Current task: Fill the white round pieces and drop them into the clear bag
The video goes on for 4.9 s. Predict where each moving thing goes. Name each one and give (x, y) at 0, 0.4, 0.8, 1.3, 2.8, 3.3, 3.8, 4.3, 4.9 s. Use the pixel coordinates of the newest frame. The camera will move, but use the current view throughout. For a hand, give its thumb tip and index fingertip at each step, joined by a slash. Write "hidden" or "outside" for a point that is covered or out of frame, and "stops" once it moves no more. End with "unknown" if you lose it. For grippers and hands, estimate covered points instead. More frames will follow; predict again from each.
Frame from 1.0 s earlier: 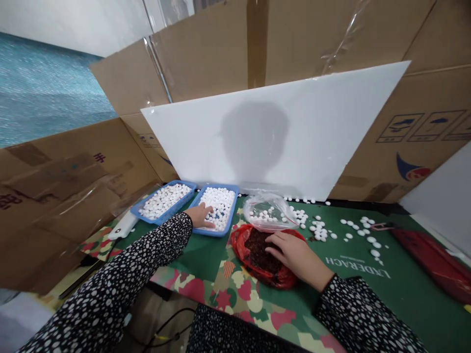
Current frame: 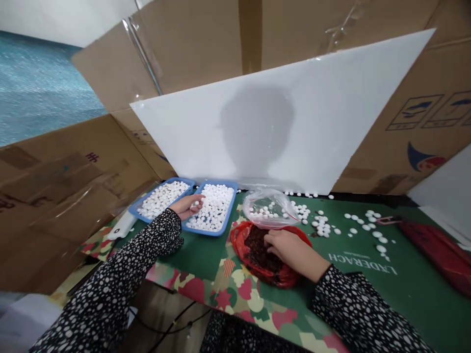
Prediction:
handful of white round pieces: (197, 204) (203, 202) (249, 213) (258, 222) (249, 219) (253, 228) (253, 227) (255, 231) (254, 234)
white round piece: hidden hidden (260, 211) (272, 221) hidden hidden hidden hidden hidden
left hand: (206, 198)/(204, 198) (209, 192)/(209, 193) (262, 210)/(261, 210) (273, 222)/(271, 222) (251, 209)/(258, 208) (261, 213)/(266, 215) (262, 213)/(264, 214) (266, 218)/(266, 221) (267, 221)/(266, 224)
right hand: (269, 246)/(269, 250) (269, 247)/(269, 252) (280, 220)/(282, 222) (280, 219)/(276, 219) (275, 210)/(267, 204) (269, 242)/(268, 244) (268, 243)/(263, 244) (273, 224)/(272, 223) (273, 223)/(272, 229)

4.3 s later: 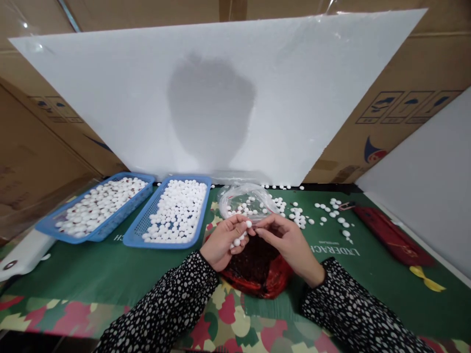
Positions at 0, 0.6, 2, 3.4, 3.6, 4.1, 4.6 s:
handful of white round pieces: (238, 241) (237, 245) (235, 237) (235, 232) stops
right hand: (258, 229)/(256, 228) (259, 228)/(257, 235) (256, 234)/(256, 237) (257, 248)/(252, 247) (254, 247)/(249, 244) (254, 241)/(252, 244) (264, 224)/(262, 224)

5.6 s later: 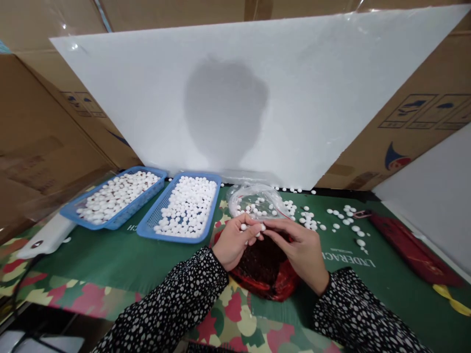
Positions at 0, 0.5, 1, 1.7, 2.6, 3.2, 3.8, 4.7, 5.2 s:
white round piece: hidden hidden hidden hidden hidden (253, 221) (255, 223) (258, 223) (264, 233)
left hand: (264, 226)/(256, 230) (263, 226)/(257, 229) (264, 225)/(258, 229) (264, 226)/(258, 231) (263, 227)/(258, 223) (256, 219)/(259, 216) (261, 225)/(258, 219) (260, 222)/(258, 221) (267, 233)/(256, 234)
right hand: (268, 231)/(263, 226) (269, 230)/(263, 227) (265, 234)/(266, 220) (267, 230)/(263, 221) (264, 205)/(258, 200) (264, 243)/(261, 247) (264, 244)/(262, 249) (270, 227)/(271, 231) (268, 225)/(268, 228)

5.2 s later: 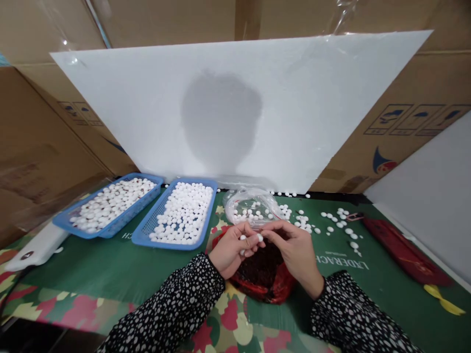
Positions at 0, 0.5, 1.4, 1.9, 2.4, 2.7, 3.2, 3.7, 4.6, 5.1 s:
handful of white round pieces: (243, 242) (240, 242) (236, 235) stops
white round piece: (260, 237) (256, 236) (260, 224) hidden hidden hidden hidden hidden hidden hidden
white round piece: hidden hidden hidden hidden (248, 222) (252, 226) (255, 234) (254, 235) (255, 228) (253, 231)
left hand: (263, 237)/(253, 239) (260, 234)/(249, 237) (256, 227)/(254, 227) (249, 220)/(253, 216) (250, 223)/(250, 219) (256, 228)/(252, 227) (261, 235)/(250, 236) (260, 235)/(248, 236) (257, 229)/(252, 227) (257, 229)/(250, 236)
right hand: (264, 230)/(264, 233) (264, 235)/(257, 232) (263, 224)/(258, 218) (259, 255)/(256, 257) (258, 248)/(255, 250) (267, 226)/(264, 228) (263, 232)/(259, 231) (261, 235)/(254, 234) (259, 232)/(256, 229) (256, 233)/(254, 230)

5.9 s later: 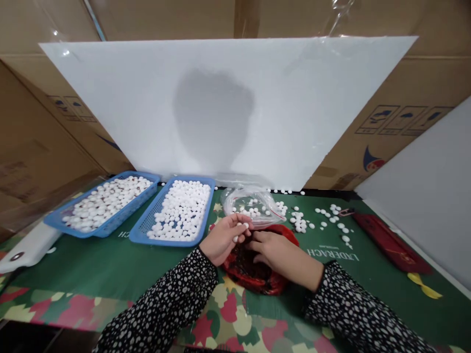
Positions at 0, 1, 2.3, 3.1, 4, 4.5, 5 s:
white round piece: (246, 226) (250, 220) (252, 225) (254, 228) (279, 219) hidden hidden
left hand: (253, 225)/(251, 221) (252, 219)/(251, 217) (257, 225)/(252, 227) (259, 226)/(254, 230) (255, 223)/(250, 223) (245, 217)/(253, 214) (251, 223)/(252, 214)
right hand: (255, 256)/(247, 253) (259, 238)/(255, 241) (260, 230)/(259, 231) (260, 228)/(257, 224) (264, 214)/(259, 215) (256, 245)/(251, 250) (254, 251)/(249, 250)

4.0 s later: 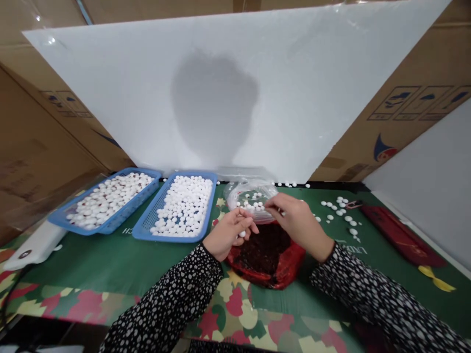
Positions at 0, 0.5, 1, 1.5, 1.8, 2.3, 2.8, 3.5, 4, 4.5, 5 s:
handful of white round pieces: (242, 233) (239, 226) (240, 221) (241, 225) (237, 220) (238, 223) (238, 221) (241, 225) (246, 223) (252, 220) (251, 218)
white round piece: hidden hidden (249, 219) (246, 219) (251, 219) (255, 221) (254, 224) (268, 205) hidden hidden hidden
left hand: (258, 219)/(252, 218) (247, 212)/(255, 209) (253, 218)/(255, 209) (249, 211)/(256, 209) (253, 216)/(254, 212) (257, 218)/(256, 220) (260, 221)/(255, 223) (248, 206)/(249, 221) (255, 218)/(256, 217) stops
right hand: (266, 208)/(261, 210) (259, 240)/(254, 245) (257, 246)/(252, 245) (258, 234)/(259, 237) (264, 225)/(263, 221) (262, 226)/(261, 228) (260, 227)/(261, 229) (268, 207)/(265, 204) (258, 248)/(252, 245) (257, 243)/(257, 246) (259, 242)/(259, 242)

